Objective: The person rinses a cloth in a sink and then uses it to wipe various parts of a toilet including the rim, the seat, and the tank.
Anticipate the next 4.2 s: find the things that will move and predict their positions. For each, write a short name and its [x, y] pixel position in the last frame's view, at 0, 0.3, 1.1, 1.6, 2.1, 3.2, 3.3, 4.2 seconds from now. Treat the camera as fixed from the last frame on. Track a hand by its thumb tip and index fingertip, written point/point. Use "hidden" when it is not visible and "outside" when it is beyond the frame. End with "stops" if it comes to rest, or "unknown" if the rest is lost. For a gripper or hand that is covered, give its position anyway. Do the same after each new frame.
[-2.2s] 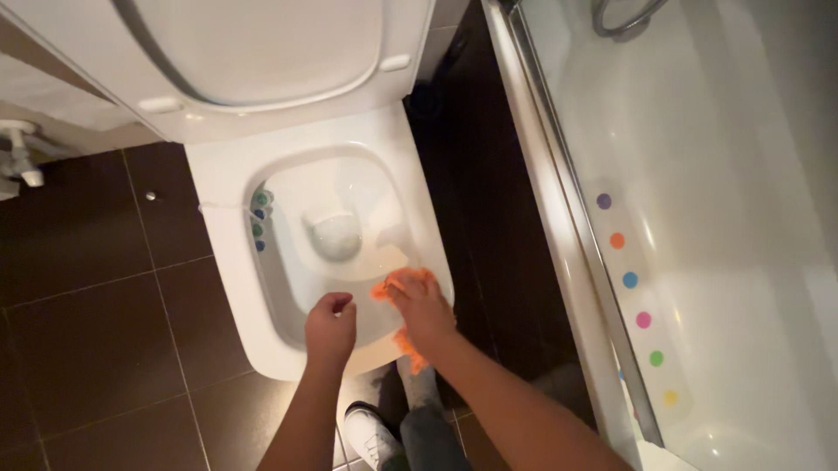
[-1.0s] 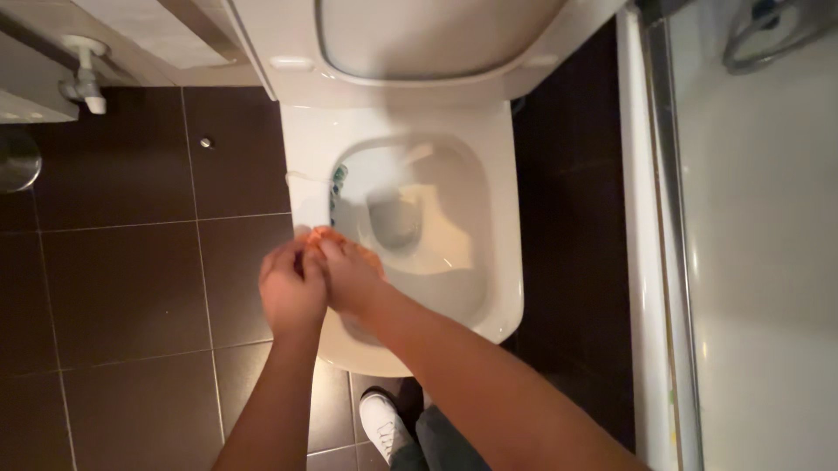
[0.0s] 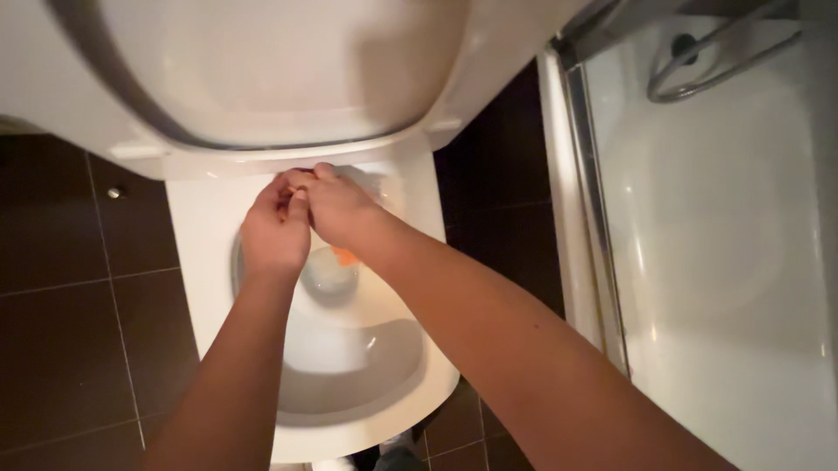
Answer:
orange cloth: [343, 249] [391, 243] [402, 261] [419, 319] [422, 325] [289, 205] [263, 203] [224, 257]
blue-green toilet rim freshener: hidden hidden [373, 254] [390, 317] [394, 322] [299, 245] [277, 247] [263, 305]
left hand: [299, 193]/[291, 180] [340, 190]/[332, 181] [347, 260]/[335, 251] [338, 314]/[331, 304] [350, 328]/[343, 318] [275, 304]/[275, 318] [257, 304]/[259, 315] [195, 263]/[198, 264]
right hand: [299, 202]/[284, 186] [345, 201]/[339, 181] [419, 272]/[393, 238] [438, 336]/[411, 299] [434, 333]/[413, 306] [309, 226]/[296, 222] [282, 222]/[269, 217] [245, 292]/[230, 294]

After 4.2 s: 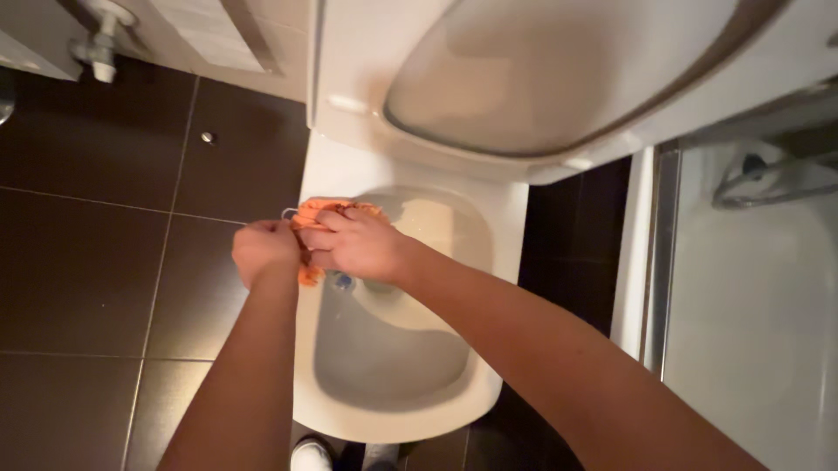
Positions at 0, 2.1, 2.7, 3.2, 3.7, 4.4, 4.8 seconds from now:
orange cloth: [325, 225] hidden hidden [657, 166] [678, 112] [639, 314] [544, 456]
white toilet seat: [537, 85] hidden hidden [487, 58] outside [487, 132] [486, 255]
blue-green toilet rim freshener: [343, 280] [333, 265] stops

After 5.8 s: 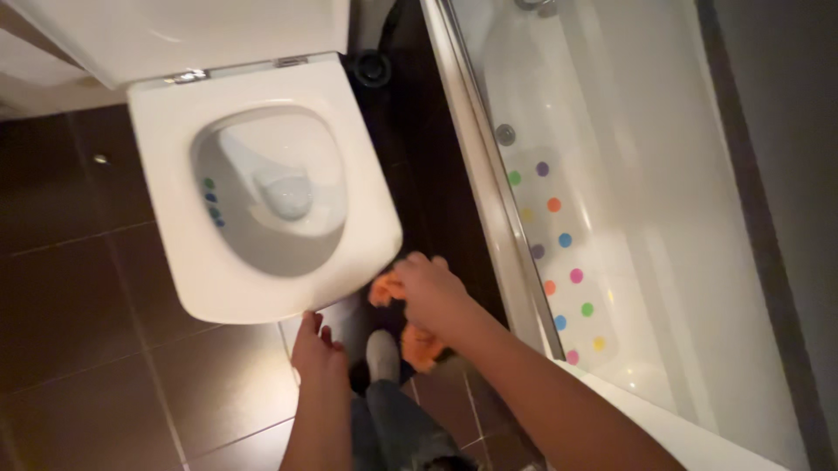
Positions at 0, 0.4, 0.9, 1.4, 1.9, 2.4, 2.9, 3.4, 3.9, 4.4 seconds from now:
orange cloth: [406, 318] [316, 263] [312, 280] [296, 274] [238, 269] [197, 188] [173, 104] [254, 84] [336, 121] [345, 148]
left hand: [307, 312]/[314, 312] [309, 306]/[318, 308] [307, 309]/[321, 310] [283, 282]/[280, 280] [216, 276]/[220, 274] [158, 190]/[162, 181] [161, 102]/[169, 98] [240, 104]/[242, 104] [310, 111]/[310, 113] [325, 142]/[322, 143]
right hand: [413, 307]/[398, 278] [336, 299]/[312, 271] [329, 316]/[308, 289] [284, 296]/[274, 285] [225, 293]/[208, 278] [165, 194]/[158, 183] [192, 138]/[173, 112] [249, 106]/[234, 99] [348, 128]/[322, 116] [352, 159]/[336, 150]

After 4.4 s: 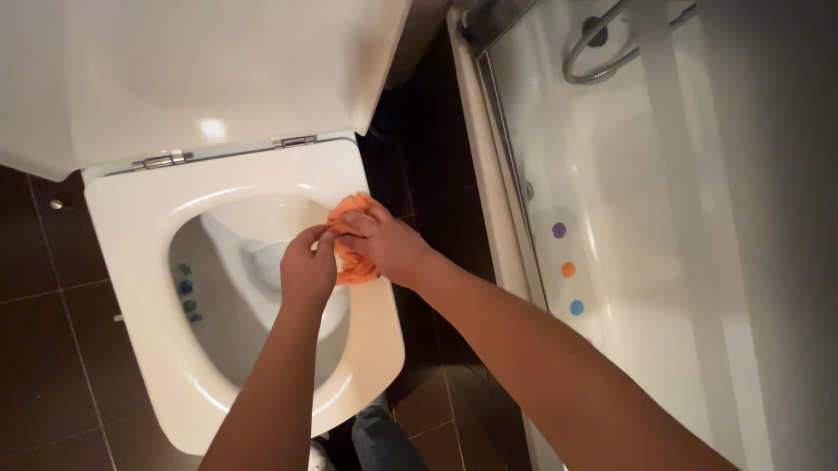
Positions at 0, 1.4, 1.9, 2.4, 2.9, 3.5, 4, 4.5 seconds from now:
orange cloth: [352, 238] [363, 326] [362, 361] [341, 389] [261, 413] [238, 396] [183, 269] [188, 185]
left hand: [329, 234]/[325, 229] [346, 332]/[344, 317] [342, 362]/[343, 346] [313, 378]/[315, 369] [224, 411]/[232, 404] [197, 376]/[197, 374] [148, 292]/[144, 286] [172, 209]/[174, 196]
right hand: [360, 252]/[342, 240] [375, 345]/[356, 327] [370, 383]/[347, 362] [346, 401]/[329, 385] [261, 444]/[244, 433] [200, 421]/[200, 387] [169, 310]/[160, 300] [191, 230]/[175, 213]

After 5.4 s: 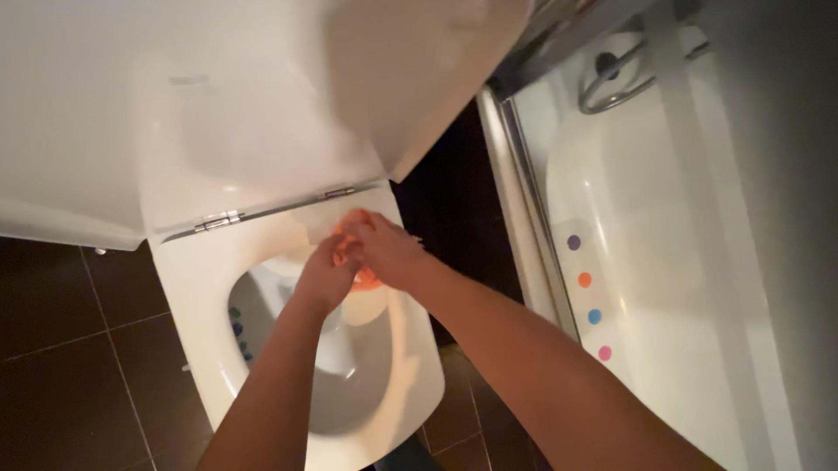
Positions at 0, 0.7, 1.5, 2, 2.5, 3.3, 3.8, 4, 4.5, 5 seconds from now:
orange cloth: [356, 246] [390, 316] [395, 365] [347, 401] [302, 428] [313, 367] [314, 309] [284, 249] [223, 119] outside
left hand: [360, 259]/[344, 236] [386, 368]/[373, 339] [380, 379]/[380, 362] [343, 421]/[336, 405] [299, 440]/[293, 423] [309, 356]/[312, 341] [274, 295]/[266, 271] [269, 257]/[266, 236] [62, 162]/[72, 170] [89, 257]/[91, 235]
right hand: [366, 263]/[352, 258] [400, 337]/[378, 314] [388, 393]/[379, 361] [338, 449]/[332, 419] [296, 463]/[288, 430] [348, 376]/[311, 360] [362, 322]/[325, 297] [331, 286]/[298, 254] [242, 150]/[265, 87] outside

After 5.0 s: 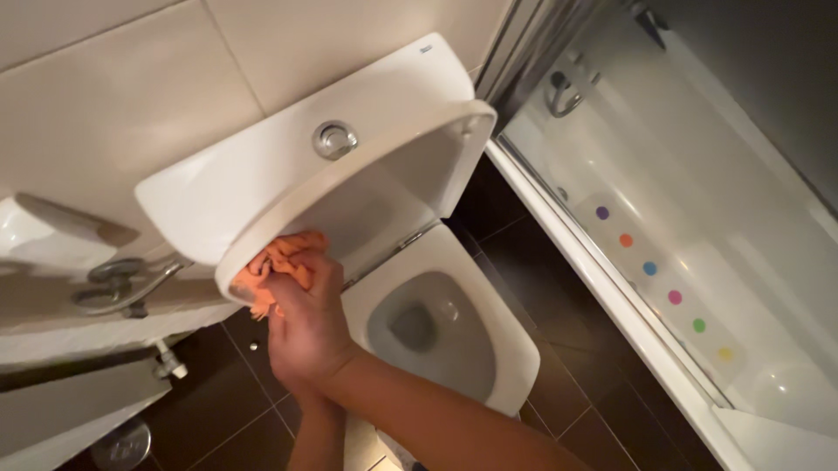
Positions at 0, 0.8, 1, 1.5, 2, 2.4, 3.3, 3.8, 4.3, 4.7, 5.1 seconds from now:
orange cloth: [278, 264] [400, 160] [431, 150] [427, 148] [391, 215] [281, 280] [447, 185] [399, 233] [299, 304] [338, 287] [402, 252]
left hand: [312, 317]/[306, 307] [387, 249]/[376, 236] [417, 239]/[407, 210] [411, 252]/[403, 233] [358, 272]/[359, 267] [312, 342]/[322, 341] [377, 287]/[386, 289] [365, 266]/[367, 267] [292, 346]/[296, 346] [320, 338]/[323, 336] [353, 306]/[354, 304]
right hand: [284, 310]/[271, 281] [407, 184]/[401, 172] [435, 165]/[433, 150] [432, 165]/[430, 152] [399, 232]/[391, 213] [284, 305]/[275, 299] [447, 205]/[441, 200] [403, 249]/[401, 227] [312, 318]/[300, 302] [350, 297]/[341, 280] [414, 248]/[411, 231]

